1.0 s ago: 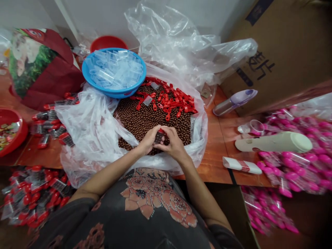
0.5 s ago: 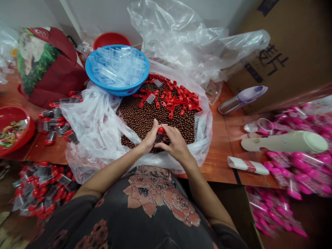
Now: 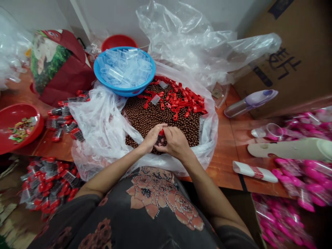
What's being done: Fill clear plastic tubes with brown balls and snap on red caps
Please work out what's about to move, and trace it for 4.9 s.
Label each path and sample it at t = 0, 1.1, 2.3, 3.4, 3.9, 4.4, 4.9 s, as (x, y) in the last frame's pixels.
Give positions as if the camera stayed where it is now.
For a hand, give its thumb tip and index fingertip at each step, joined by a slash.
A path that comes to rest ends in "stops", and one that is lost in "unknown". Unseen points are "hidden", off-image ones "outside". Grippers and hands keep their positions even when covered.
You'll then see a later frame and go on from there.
clear plastic tube: (155, 100) (155, 100) (167, 121) (189, 121) (186, 124) (180, 128) (175, 133)
red plastic cap: hidden hidden (194, 126) (202, 128) (190, 116) (178, 119) (174, 123)
right hand: (156, 143)/(161, 132) (159, 132)/(158, 122) (191, 131)/(193, 123) (199, 132)/(199, 127) (195, 123)/(193, 118) (176, 135)/(187, 116) (173, 137)/(186, 117)

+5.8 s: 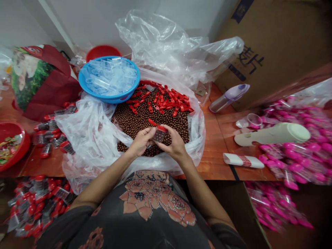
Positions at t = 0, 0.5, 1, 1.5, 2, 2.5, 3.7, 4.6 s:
clear plastic tube: (159, 136) (155, 143) (153, 148) (144, 145) hidden hidden hidden hidden
red plastic cap: (158, 127) (153, 133) (152, 139) (143, 137) hidden hidden hidden hidden
clear plastic tube: (150, 88) (150, 88) (150, 88) (150, 88) (150, 88) hidden (140, 125) (161, 121)
left hand: (156, 128)/(159, 129) (143, 122)/(166, 135) (153, 132)/(159, 130) (138, 127)/(142, 127) (113, 106)/(116, 104) (145, 111)/(147, 111) (142, 125)/(142, 123) (161, 123)/(162, 119)
right hand: (157, 142)/(162, 124) (155, 148)/(158, 134) (150, 152)/(153, 133) (143, 150)/(144, 133) (157, 133)/(154, 124) (165, 124)/(162, 117) (162, 124)/(157, 120) (175, 117)/(169, 112)

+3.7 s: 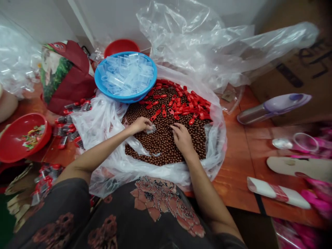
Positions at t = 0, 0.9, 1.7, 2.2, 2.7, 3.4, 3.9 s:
clear plastic tube: (150, 129) (174, 127) (154, 125) (146, 126) (134, 128) (152, 139) (149, 142)
left hand: (152, 129)/(153, 127) (173, 130)/(176, 126) (157, 133)/(157, 123) (147, 131)/(148, 122) (135, 129)/(136, 125) (156, 140)/(159, 135) (154, 136)/(156, 133)
right hand: (174, 131)/(169, 126) (191, 127)/(185, 120) (159, 123)/(156, 117) (155, 124)/(154, 122) (146, 119)/(146, 111) (156, 138)/(154, 128) (172, 134)/(170, 129)

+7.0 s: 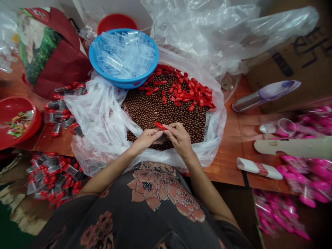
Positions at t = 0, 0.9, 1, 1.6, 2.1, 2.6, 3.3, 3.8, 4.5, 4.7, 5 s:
clear plastic tube: (161, 136) (163, 139) (164, 138) (160, 140) (154, 142) (147, 140) hidden hidden hidden hidden hidden
red plastic cap: (161, 127) (160, 129) (161, 129) (158, 130) (156, 134) (148, 131) hidden hidden hidden hidden hidden
red plastic cap: hidden hidden hidden hidden hidden hidden hidden (164, 102) (168, 112) (167, 114) (165, 114)
left hand: (164, 132)/(167, 135) (164, 139)/(167, 137) (162, 134)/(167, 134) (154, 126)/(167, 129) (156, 127)/(163, 129) (146, 120)/(150, 119) (133, 75)/(136, 69) (138, 78)/(142, 74) (137, 77)/(132, 64) (143, 77)/(138, 64) (143, 79)/(141, 69)
right hand: (166, 132)/(161, 124) (157, 143)/(162, 126) (158, 143)/(162, 125) (156, 146)/(168, 126) (151, 149)/(155, 128) (146, 145)/(147, 125) (164, 109)/(160, 100) (166, 107)/(163, 100) (170, 117)/(168, 111) (168, 119)/(167, 112) (166, 120)/(164, 113)

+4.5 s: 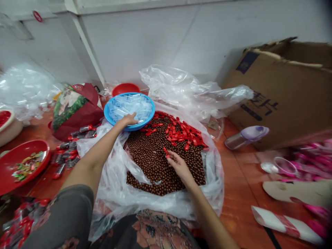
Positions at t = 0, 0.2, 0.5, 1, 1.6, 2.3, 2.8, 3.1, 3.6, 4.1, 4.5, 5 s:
clear plastic tube: hidden hidden hidden (153, 114) (165, 158) (164, 158) (157, 170) (167, 172) (176, 172) (176, 170) (172, 171) (172, 174)
red plastic cap: (167, 153) (166, 155) (164, 155) (173, 155) (173, 160) (177, 160) (185, 165) (188, 165) (198, 168) (182, 164) (186, 164) (186, 168)
left hand: (139, 123)/(136, 114) (144, 123)/(140, 113) (144, 124)/(142, 117) (156, 122)/(157, 115) (168, 162)/(168, 161) (164, 161)/(166, 157) (158, 174)/(162, 167) (168, 178)/(172, 168) (175, 177)/(177, 170) (173, 176)/(173, 170) (171, 178)/(173, 169) (170, 180)/(173, 172)
right hand: (168, 159)/(166, 152) (167, 160)/(165, 153) (165, 162)/(163, 154) (174, 160)/(173, 151) (174, 167)/(177, 158) (181, 165)/(179, 157) (189, 171)/(186, 164) (191, 171)/(189, 165) (197, 176)/(198, 167) (184, 171)/(183, 163) (185, 172)/(184, 162) (180, 172)/(180, 167)

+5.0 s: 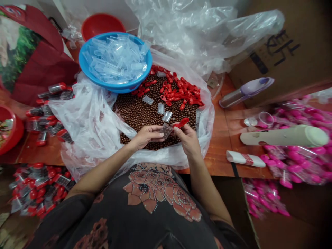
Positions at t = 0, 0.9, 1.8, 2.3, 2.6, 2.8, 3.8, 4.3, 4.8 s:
clear plastic tube: (166, 130) (163, 130) (158, 143) (148, 144) hidden hidden hidden hidden hidden
red plastic cap: (181, 124) (162, 122) (161, 135) (149, 135) hidden hidden hidden hidden hidden
clear plastic tube: (167, 116) (167, 116) (167, 116) (167, 116) (167, 116) (167, 116) (169, 122) (179, 118) (176, 122)
red plastic cap: hidden hidden hidden hidden hidden hidden hidden (201, 114) (196, 123)
left hand: (164, 135)/(167, 129) (162, 134)/(166, 127) (162, 129)/(166, 138) (149, 127)/(155, 124) unknown
right hand: (174, 128)/(174, 124) (160, 137)/(163, 119) (156, 148)/(166, 129) (148, 152)/(154, 131) (179, 121)/(174, 116) (177, 119)/(167, 114) (181, 101)/(184, 94) (205, 112)/(204, 106) (195, 124)/(194, 119)

